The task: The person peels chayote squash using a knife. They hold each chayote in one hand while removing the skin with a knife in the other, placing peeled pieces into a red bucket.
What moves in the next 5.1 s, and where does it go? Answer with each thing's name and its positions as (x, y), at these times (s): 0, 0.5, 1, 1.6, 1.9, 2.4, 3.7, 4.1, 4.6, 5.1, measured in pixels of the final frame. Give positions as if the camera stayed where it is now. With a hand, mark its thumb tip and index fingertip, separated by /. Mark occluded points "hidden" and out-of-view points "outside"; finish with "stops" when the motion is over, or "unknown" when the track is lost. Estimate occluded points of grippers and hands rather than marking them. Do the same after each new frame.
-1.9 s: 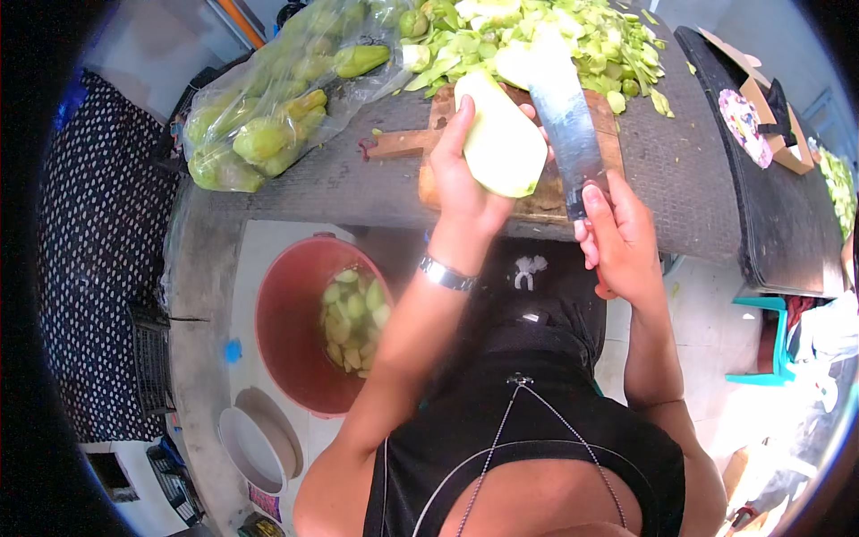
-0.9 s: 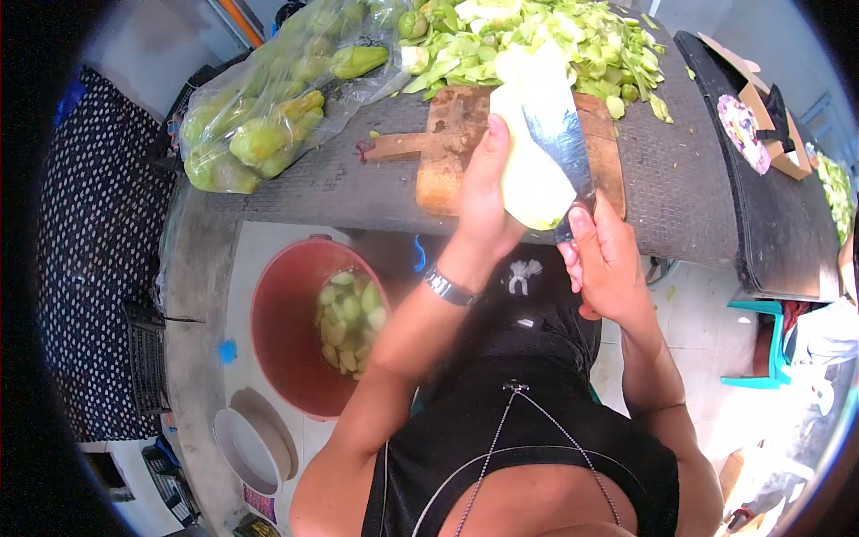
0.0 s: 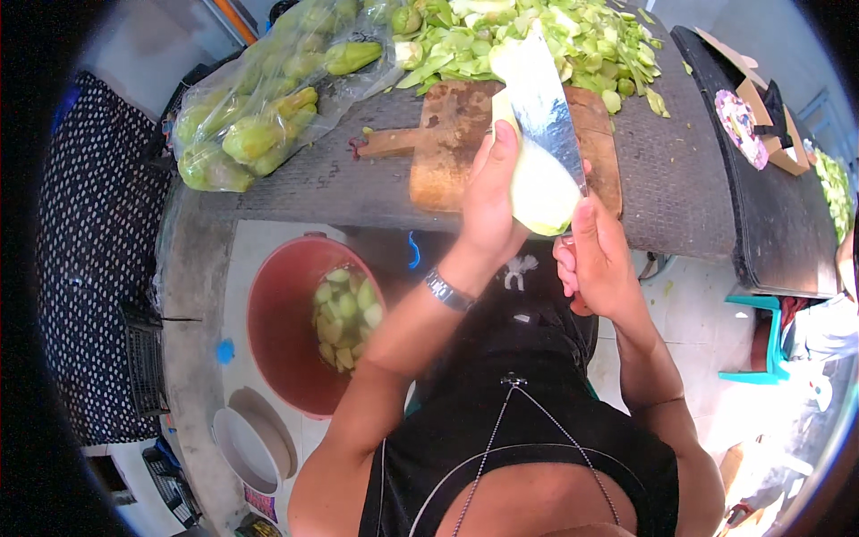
large knife with red handle: (558, 145) (618, 135) (464, 183) (469, 168) (477, 149) (469, 130) (574, 80) (559, 169) (557, 178) (559, 179)
peeled chayote half: (540, 172) (468, 136) (474, 118) (476, 120) (484, 136) (478, 121) (448, 114) (472, 109) (495, 116) (521, 144)
left hand: (484, 121)/(557, 119) (384, 117)/(464, 88) (382, 99)/(480, 73) (375, 114)/(479, 84) (391, 121)/(492, 87) (419, 112)/(467, 86) (414, 86)/(457, 75) (442, 70)/(475, 60) (452, 77)/(498, 69) (490, 114)/(535, 108)
right hand: (584, 197)/(550, 191) (615, 160)/(591, 180) (492, 242)/(531, 203) (495, 219)/(519, 170) (505, 201)/(528, 150) (499, 175)/(536, 122) (574, 80)/(561, 82) (577, 200)/(582, 214) (566, 210)/(559, 214) (568, 190)/(550, 200)

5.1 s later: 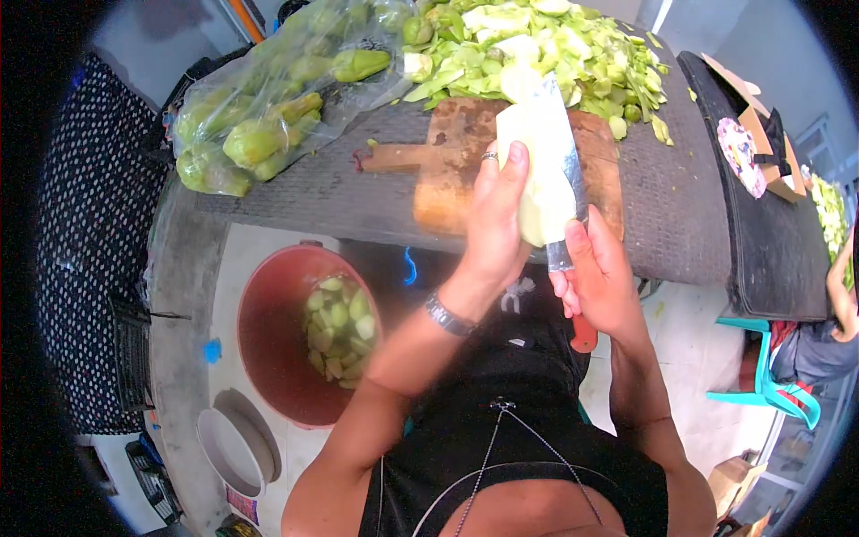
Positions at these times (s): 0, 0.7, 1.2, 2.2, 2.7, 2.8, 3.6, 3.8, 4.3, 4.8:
large knife with red handle: (566, 208) (503, 219) (495, 222) (493, 187) (491, 176) (492, 161) (556, 185) (563, 200) (570, 211) (559, 234)
peeled chayote half: (532, 172) (484, 154) (480, 154) (490, 176) (478, 158) (479, 152) (485, 159) (493, 172) (501, 173) (520, 176)
left hand: (504, 140)/(547, 136) (386, 136)/(488, 113) (385, 139)/(484, 115) (409, 173)/(492, 134) (429, 138)/(472, 132) (437, 132)/(479, 130) (435, 116)/(486, 106) (445, 124)/(494, 110) (461, 124)/(508, 112) (485, 129)/(544, 130)
right hand: (574, 220)/(556, 228) (522, 272)/(550, 273) (507, 266)/(544, 272) (511, 225)/(521, 212) (512, 208)/(516, 153) (520, 203)/(517, 158) (571, 216)/(569, 222) (580, 225)/(583, 243) (586, 235)/(580, 253) (553, 240)/(542, 249)

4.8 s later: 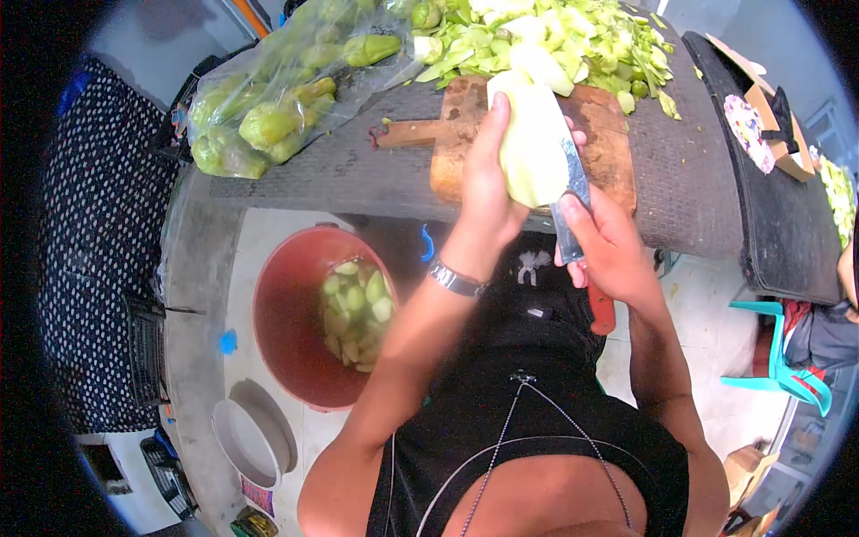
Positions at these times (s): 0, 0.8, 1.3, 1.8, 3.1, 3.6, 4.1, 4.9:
large knife with red handle: (572, 199) (562, 183) (588, 178) (628, 64) (567, 207) (565, 200) stops
peeled chayote half: (532, 141) (528, 145) (515, 142) (481, 141) (512, 145) (521, 156) (517, 155) (519, 161)
left hand: (496, 96)/(552, 98) (495, 107)/(542, 117) (454, 105)/(508, 100) (455, 106)/(486, 103) (488, 114)/(526, 111) (504, 133)/(545, 125) (503, 130)/(517, 112) (499, 134)/(522, 124)
right hand: (566, 203)/(556, 214) (550, 173)/(541, 193) (595, 141)/(568, 167) (608, 30)/(610, 48) (559, 216)/(549, 212) (553, 206)/(542, 198) (554, 204)/(549, 196) (553, 202)/(554, 203)

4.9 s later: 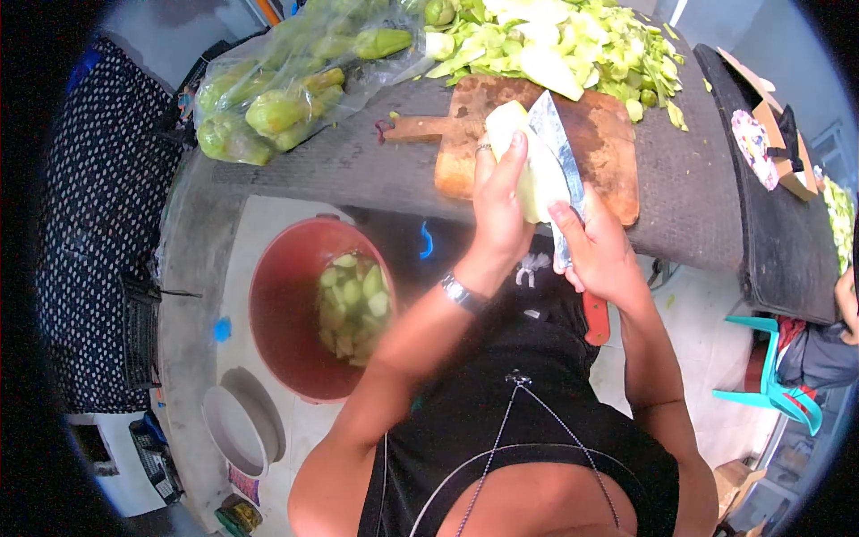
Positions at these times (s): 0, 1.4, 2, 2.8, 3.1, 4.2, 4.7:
large knife with red handle: (566, 204) (566, 216) (564, 219) (556, 192) (601, 166) (566, 19) (573, 58)
peeled chayote half: (526, 161) (521, 152) (521, 153) (513, 151) (519, 152) (348, 293) hidden
peeled chayote half: (552, 72) (552, 72) (552, 72) (552, 72) (552, 72) (552, 72) (534, 76)
left hand: (508, 133)/(531, 124) (502, 111)/(520, 113) (504, 114)/(523, 120) (491, 107)/(516, 101) (512, 108)/(537, 113) (304, 240)/(298, 243) (525, 84)/(494, 50)
right hand: (557, 204)/(558, 205) (555, 222)/(551, 219) (552, 221)/(554, 229) (553, 177)/(547, 201) (590, 152)/(585, 162) (546, 53)/(584, 44) (574, 92)/(577, 69)

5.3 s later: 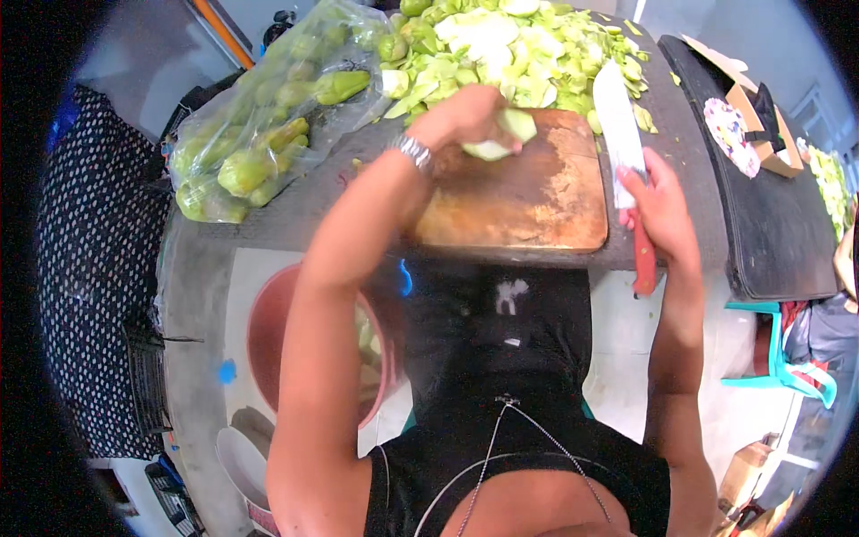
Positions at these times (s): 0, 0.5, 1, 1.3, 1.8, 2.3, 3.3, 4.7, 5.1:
large knife with red handle: (627, 168) (595, 187) (552, 205) (547, 209) (543, 206) (535, 191) (458, 211) (561, 45) (559, 75)
peeled chayote half: (499, 134) (425, 143) (467, 156) (482, 164) (499, 176) (496, 177) (456, 180) (390, 250) (341, 328)
left hand: (518, 149)/(499, 116) (381, 121)/(439, 104) (411, 123)/(464, 98) (409, 131)/(477, 103) (443, 145)/(516, 130) (427, 152)/(485, 123) (379, 157)/(468, 131) (385, 216)/(426, 213) (263, 254)/(261, 262)
right hand: (618, 171)/(617, 169) (589, 183)/(581, 183) (551, 220)/(549, 225) (542, 228)/(534, 222) (540, 228)/(536, 226) (561, 197)/(546, 205) (472, 258)/(523, 242) (563, 47)/(563, 57) (558, 77)/(561, 86)

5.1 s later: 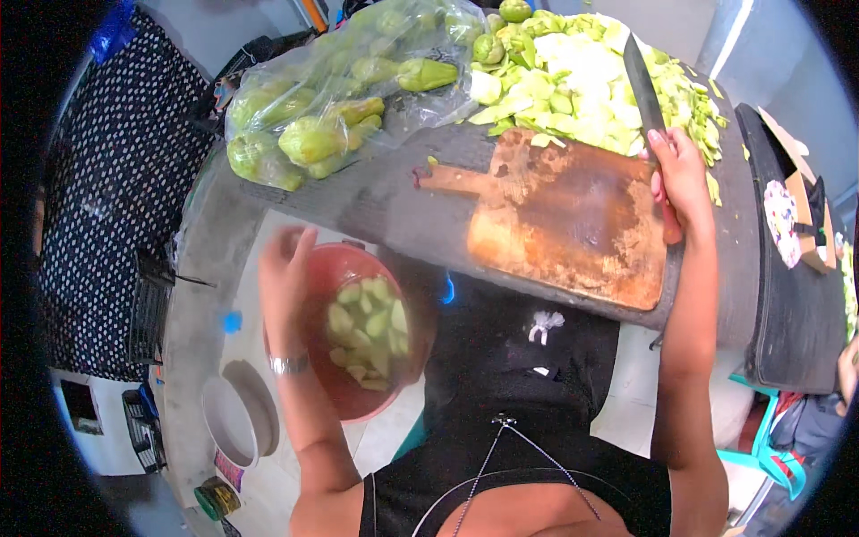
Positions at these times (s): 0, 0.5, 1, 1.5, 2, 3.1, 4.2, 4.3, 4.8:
large knife with red handle: (652, 128) (664, 144) (616, 207) (615, 246) (598, 246) (662, 119) (592, 130) (589, 127) (612, 113)
whole green chayote: (427, 75) (426, 72) (567, 217) (567, 217) (562, 215) (550, 140) (586, 116) (585, 123) (586, 109)
left hand: (313, 229)/(307, 236) (420, 90)/(424, 62) (534, 242)/(561, 192) (539, 237)/(559, 195) (535, 234)/(556, 192) (564, 164)/(538, 118) (597, 155)/(604, 102) (605, 150)/(594, 107) (598, 158)/(585, 120)
right hand: (653, 131)/(650, 138) (669, 142)/(657, 142) (627, 215)/(622, 211) (627, 271)/(626, 274) (603, 263)/(607, 262) (662, 152)/(675, 155) (609, 153)/(641, 155) (609, 155)/(639, 160) (620, 131)/(643, 162)

